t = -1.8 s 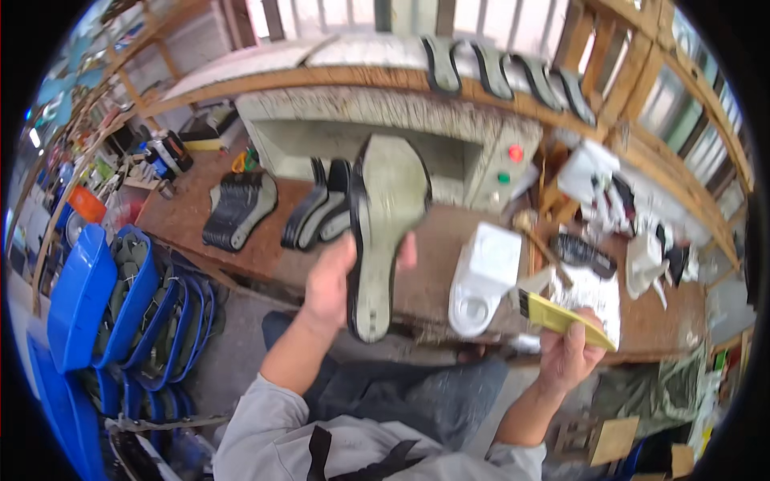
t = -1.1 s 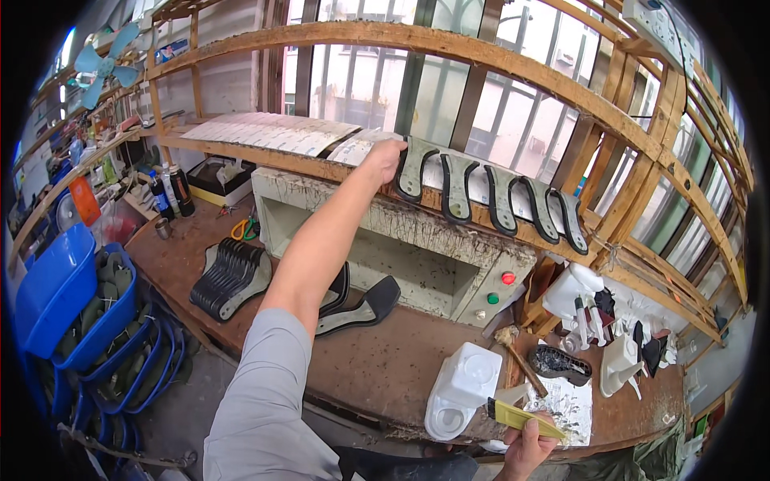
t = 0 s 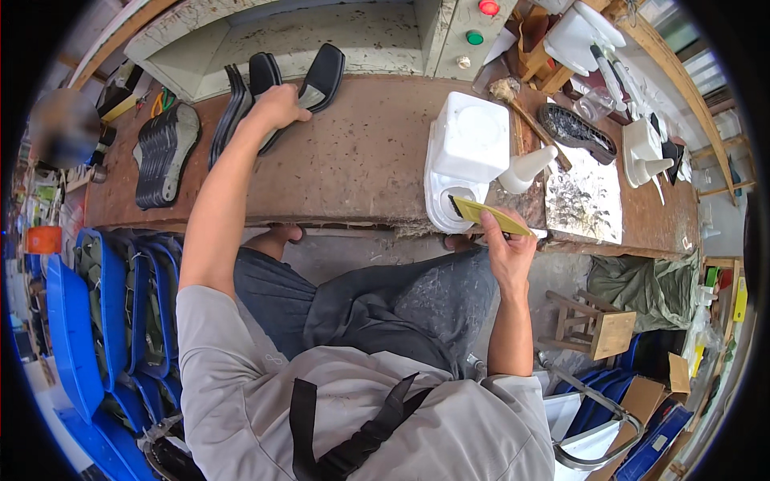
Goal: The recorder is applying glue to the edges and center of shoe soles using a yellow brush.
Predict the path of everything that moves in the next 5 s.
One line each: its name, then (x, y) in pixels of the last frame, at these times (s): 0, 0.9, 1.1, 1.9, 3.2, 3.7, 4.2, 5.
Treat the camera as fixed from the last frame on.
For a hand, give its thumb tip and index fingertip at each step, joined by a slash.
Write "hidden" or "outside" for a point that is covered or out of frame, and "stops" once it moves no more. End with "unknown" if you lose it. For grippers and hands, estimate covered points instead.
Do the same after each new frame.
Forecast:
yellow glue brush: (487, 216) (492, 233) (491, 242) (472, 293) (441, 406) (493, 320) (513, 229) (484, 258)
black-edged gray-green shoe sole: (312, 95) (372, 244) (388, 264) (392, 287) (407, 284) (402, 304) (383, 261) (384, 230)
left hand: (306, 115)/(295, 97) (396, 249)/(364, 223) (366, 286)/(373, 238) (355, 312)/(399, 282) (388, 305)/(364, 264) (367, 329)/(369, 281) (391, 244)/(364, 223) (412, 218)/(367, 213)
right hand: (488, 216)/(486, 214) (495, 226)/(492, 225) (496, 246)/(495, 238) (464, 298)/(479, 279) (434, 416)/(447, 399) (489, 328)/(505, 311) (518, 228)/(514, 225) (489, 252)/(485, 250)

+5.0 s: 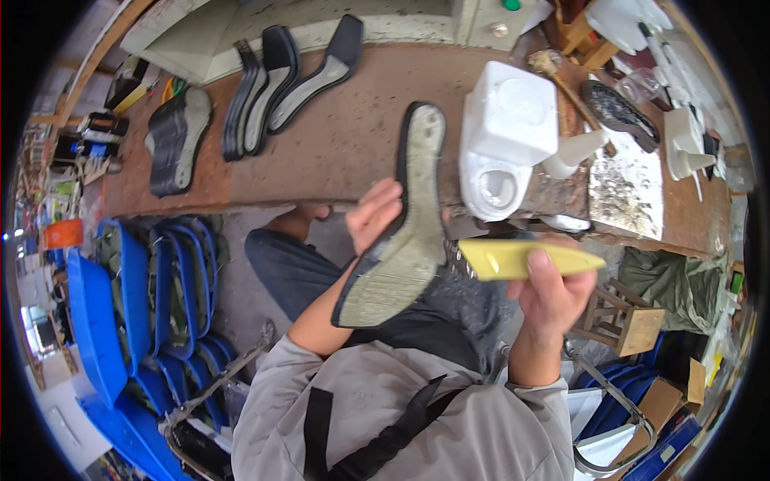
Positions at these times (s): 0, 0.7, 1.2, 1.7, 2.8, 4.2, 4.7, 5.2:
yellow glue brush: (523, 259) (475, 377) (461, 394) (458, 406) (572, 245) (472, 406) (500, 420) (529, 398)
black-edged gray-green shoe sole: (409, 231) (424, 275) (434, 285) (440, 285) (381, 223) (442, 289) (467, 325) (468, 322)
left hand: (443, 206)/(390, 204) (463, 247)/(394, 260) (458, 248)/(414, 242) (451, 246)/(427, 229) (426, 221)/(392, 182) (452, 267)/(438, 224) (475, 349)/(489, 283) (477, 341)/(490, 278)
right hand: (530, 253)/(525, 249) (465, 386)/(484, 371) (452, 403)/(469, 388) (449, 411)/(471, 407) (578, 246)/(575, 238) (465, 418)/(483, 397) (491, 427)/(508, 415) (523, 424)/(533, 408)

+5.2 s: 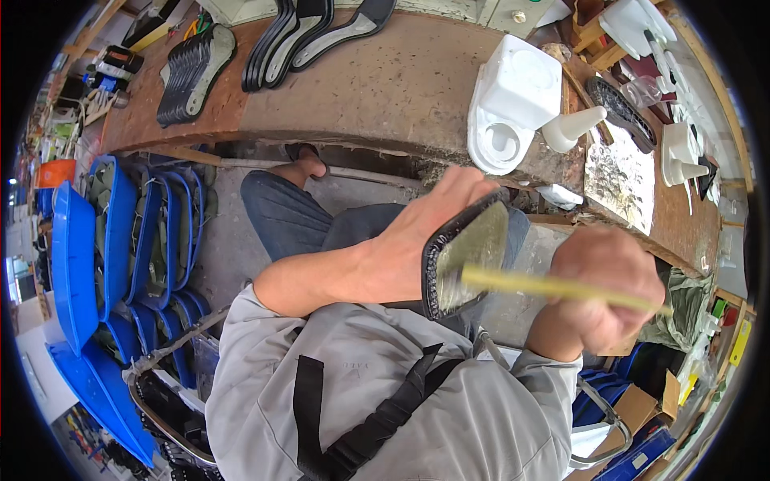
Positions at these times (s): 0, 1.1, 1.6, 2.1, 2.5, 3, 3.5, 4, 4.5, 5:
yellow glue brush: (553, 289) (563, 316) (559, 272) (556, 296) (634, 248) (518, 163) (529, 159) (529, 206) (517, 265) (489, 314)
black-edged gray-green shoe sole: (473, 247) (444, 223) (435, 208) (422, 205) (425, 168) (380, 158) (448, 163) (458, 166) (459, 178) (457, 177)
left hand: (479, 272)/(499, 200) (482, 248)/(494, 186) (462, 242)/(474, 175) (481, 284)/(507, 202) (433, 232)/(454, 162) (346, 142)/(392, 141) (404, 169)/(456, 183) (405, 172)/(470, 186) (407, 157)/(482, 162) (407, 145)/(498, 153)
right hand: (548, 323)/(558, 302) (571, 330)/(573, 308) (580, 292)/(569, 267) (558, 328)/(572, 296) (659, 248)/(654, 234) (513, 165)/(514, 159) (534, 155)/(532, 154) (537, 211)/(540, 197) (507, 275)/(528, 253) (480, 326)/(503, 299)

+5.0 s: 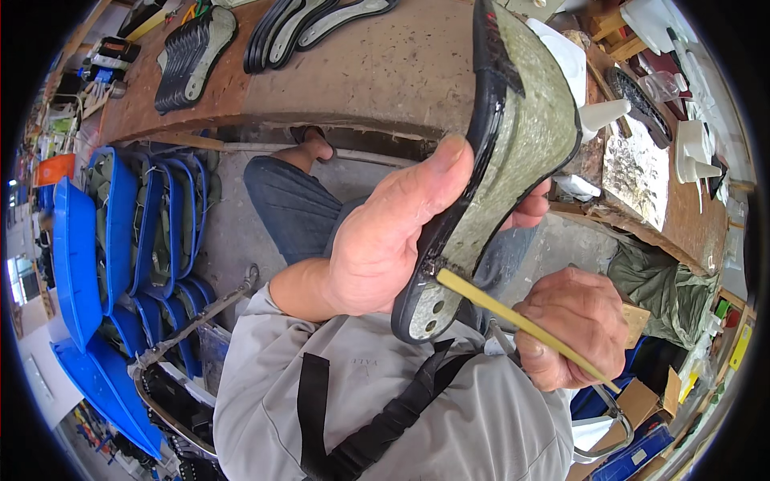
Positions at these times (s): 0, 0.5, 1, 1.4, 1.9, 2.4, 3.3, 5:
yellow glue brush: (522, 323) (491, 392) (529, 335) (557, 373) (540, 342) (625, 247) (638, 142) (542, 157)
black-edged gray-green shoe sole: (499, 174) (478, 140) (472, 139) (460, 128) (482, 109) (513, 117) hidden hidden
black-edged gray-green shoe sole: (351, 12) (351, 12) (351, 12) (351, 12) (351, 12) (351, 12) (351, 12) (386, 129)
left hand: (445, 135)/(541, 149) (421, 75)/(521, 89) (404, 46)/(529, 68) (370, 55)/(506, 56) (387, 50)/(518, 55) (457, 175)/(521, 122) unknown
right hand: (511, 336)/(537, 308) (502, 394)/(504, 393) (539, 357)/(541, 357) (532, 365)/(548, 354) (529, 360)/(546, 321) (612, 270)/(636, 233) (655, 151)/(640, 145) (541, 155)/(543, 150)

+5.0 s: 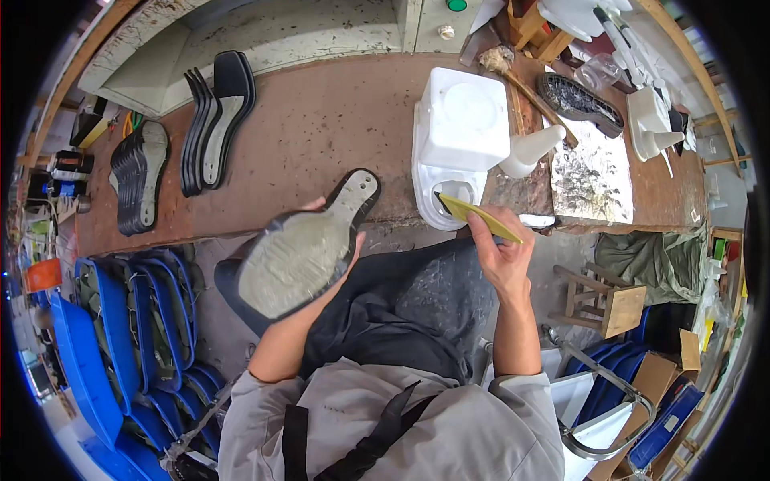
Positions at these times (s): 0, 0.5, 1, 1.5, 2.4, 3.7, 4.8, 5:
yellow glue brush: (478, 218) (489, 235) (490, 249) (479, 325) (467, 393) (438, 410) (482, 213) (479, 216)
black-edged gray-green shoe sole: (319, 238) (358, 277) (382, 309) (385, 314) (388, 313) (386, 312) (325, 242) (335, 245)
left hand: (344, 234)/(326, 201) (390, 264)/(342, 257) (411, 309)/(350, 341) (410, 310)/(345, 352) (419, 297)/(350, 342) (408, 267)/(359, 286) (366, 235)/(336, 208) (364, 225)/(324, 207)
right hand: (475, 217)/(477, 210) (492, 226)/(489, 228) (485, 253)/(491, 241) (469, 329)/(483, 312) (464, 404)/(476, 381) (435, 423)/(446, 410) (477, 211)/(477, 205) (478, 218)/(477, 215)

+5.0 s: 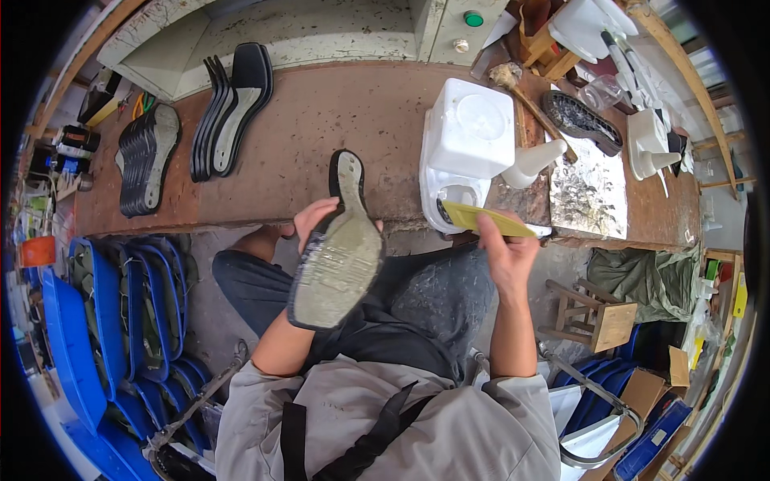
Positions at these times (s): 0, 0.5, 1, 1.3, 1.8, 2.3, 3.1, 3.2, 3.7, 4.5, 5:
yellow glue brush: (485, 220) (469, 308) (436, 383) (435, 402) (450, 409) (473, 414) (443, 441) (500, 410) (482, 399) (550, 343) (481, 216)
black-edged gray-green shoe sole: (345, 237) (381, 270) (392, 283) (403, 285) (415, 309) (432, 332) (406, 299) (413, 299) (403, 308) (371, 265) (343, 237)
left hand: (374, 220)/(339, 198) (412, 236)/(371, 228) (417, 248)/(372, 232) (419, 256)/(391, 231) (424, 300)/(419, 256) (443, 357)/(453, 299) (426, 284)/(407, 236) (434, 289)/(417, 242) (422, 347)/(441, 305) (419, 351)/(436, 262) (306, 228)/(355, 213)
right hand: (484, 222)/(482, 219) (465, 318)/(472, 302) (431, 393)/(446, 372) (428, 414)/(444, 392) (443, 415)/(458, 399) (463, 422)/(474, 404) (500, 431)/(499, 411) (508, 424)/(503, 408) (488, 428)/(484, 418) (552, 336)/(550, 320) (478, 217)/(479, 211)

